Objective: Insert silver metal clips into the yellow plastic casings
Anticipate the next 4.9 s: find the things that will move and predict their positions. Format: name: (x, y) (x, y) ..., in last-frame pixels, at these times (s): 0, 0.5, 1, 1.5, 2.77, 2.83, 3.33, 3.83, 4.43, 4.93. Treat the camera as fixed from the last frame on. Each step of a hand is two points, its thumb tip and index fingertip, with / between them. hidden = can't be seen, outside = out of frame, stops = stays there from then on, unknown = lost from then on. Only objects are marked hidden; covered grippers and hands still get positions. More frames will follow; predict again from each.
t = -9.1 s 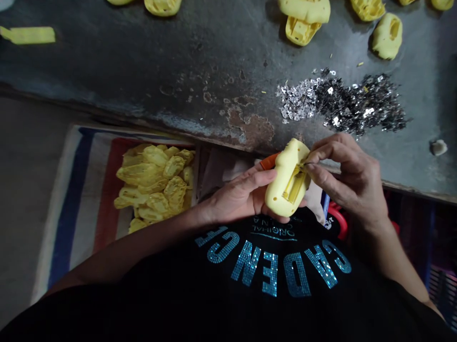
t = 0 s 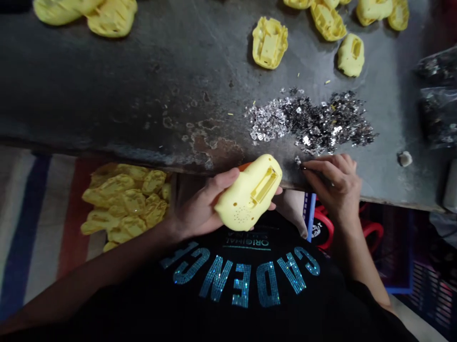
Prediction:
yellow plastic casing: (249, 193) (252, 217) (256, 217) (256, 214) (264, 221) (265, 222) (266, 234) (249, 184) (256, 207) (258, 212)
small silver metal clip: (299, 163) (282, 185) (281, 188) (283, 187) hidden hidden hidden hidden hidden hidden
small silver metal clip: hidden hidden hidden hidden hidden hidden hidden (316, 169) (284, 198) (274, 202)
left hand: (241, 167)/(274, 170) (243, 185)/(281, 180) (244, 189)/(280, 175) (242, 186)/(278, 171) (258, 226)/(277, 177) (260, 232)/(278, 181) (254, 244)/(277, 204) (245, 216)/(252, 155) (238, 191)/(280, 180) (250, 199)/(286, 186)
right hand: (305, 169)/(302, 168) (287, 189)/(283, 190) (291, 192)/(283, 193) (295, 192)/(282, 190) (281, 198)/(279, 187) (281, 199)/(280, 189) (285, 206)/(287, 194) (313, 176)/(311, 171) (286, 201)/(282, 203) (283, 205)/(271, 207)

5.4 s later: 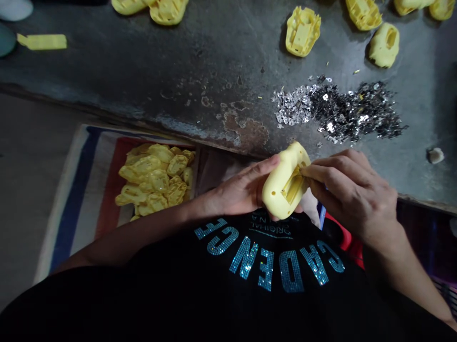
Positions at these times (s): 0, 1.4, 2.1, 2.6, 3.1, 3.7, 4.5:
yellow plastic casing: (286, 181) (227, 140) (232, 140) (254, 147) (252, 161) (276, 184) (283, 178)
left hand: (281, 156)/(307, 166) (212, 148)/(227, 117) (215, 147)/(231, 129) (227, 158)/(246, 134) (232, 153)/(252, 131) (262, 173)/(289, 161) (275, 174)/(285, 157)
right hand: (309, 177)/(299, 173) (286, 128)/(281, 130) (285, 131)/(285, 138) unknown

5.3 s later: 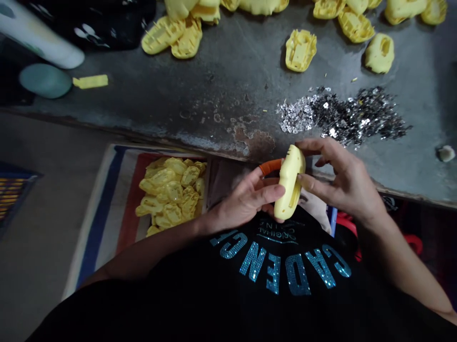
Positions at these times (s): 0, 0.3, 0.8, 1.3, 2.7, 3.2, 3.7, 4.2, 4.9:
yellow plastic casing: (289, 183) (280, 177) (171, 172) hidden hidden hidden hidden hidden hidden
yellow plastic casing: (301, 50) (301, 50) (301, 50) (285, 84) (273, 173) (284, 188) (286, 195) (288, 195) (291, 194)
small silver metal clip: hidden hidden hidden hidden (331, 155) (312, 166) (309, 170) (310, 171) hidden
left hand: (286, 186)/(293, 164) (276, 185)/(285, 171) (183, 177)/(191, 164) unknown
right hand: (294, 176)/(293, 151) (288, 169)/(289, 141) (282, 90)/(286, 73) (288, 80)/(289, 93) (337, 158)/(333, 158) (318, 172)/(314, 171) (314, 177)/(305, 174) (317, 178)/(307, 170) (305, 180)/(308, 169)

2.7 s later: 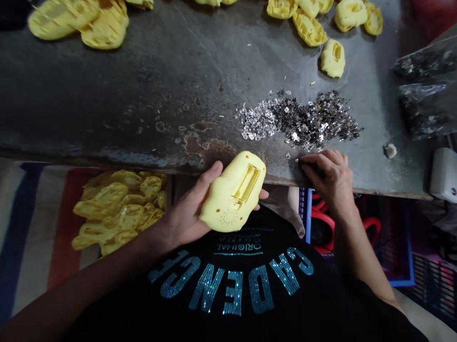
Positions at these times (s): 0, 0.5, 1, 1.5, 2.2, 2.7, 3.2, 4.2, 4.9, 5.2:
yellow plastic casing: (233, 192) (248, 206) (250, 214) (253, 213) (254, 213) (267, 212) (260, 210) (245, 205) (247, 204) (254, 200)
small silver metal clip: (298, 161) (274, 180) (270, 186) (272, 186) hidden hidden hidden hidden hidden hidden
small silver metal clip: hidden hidden hidden hidden hidden hidden (289, 156) (263, 196) (259, 190) hidden
left hand: (224, 161)/(259, 178) (243, 175)/(277, 185) (244, 181)/(277, 188) (248, 179)/(281, 184) (253, 198)/(265, 169) (261, 235)/(272, 195) unknown
right hand: (303, 164)/(300, 163) (280, 186)/(275, 187) (278, 191)/(264, 193) (281, 191)/(266, 188) (268, 196)/(270, 184) (276, 197)/(280, 188) (282, 167)/(283, 162) (269, 197)/(262, 201) (268, 196)/(251, 201) (264, 196)/(266, 172)

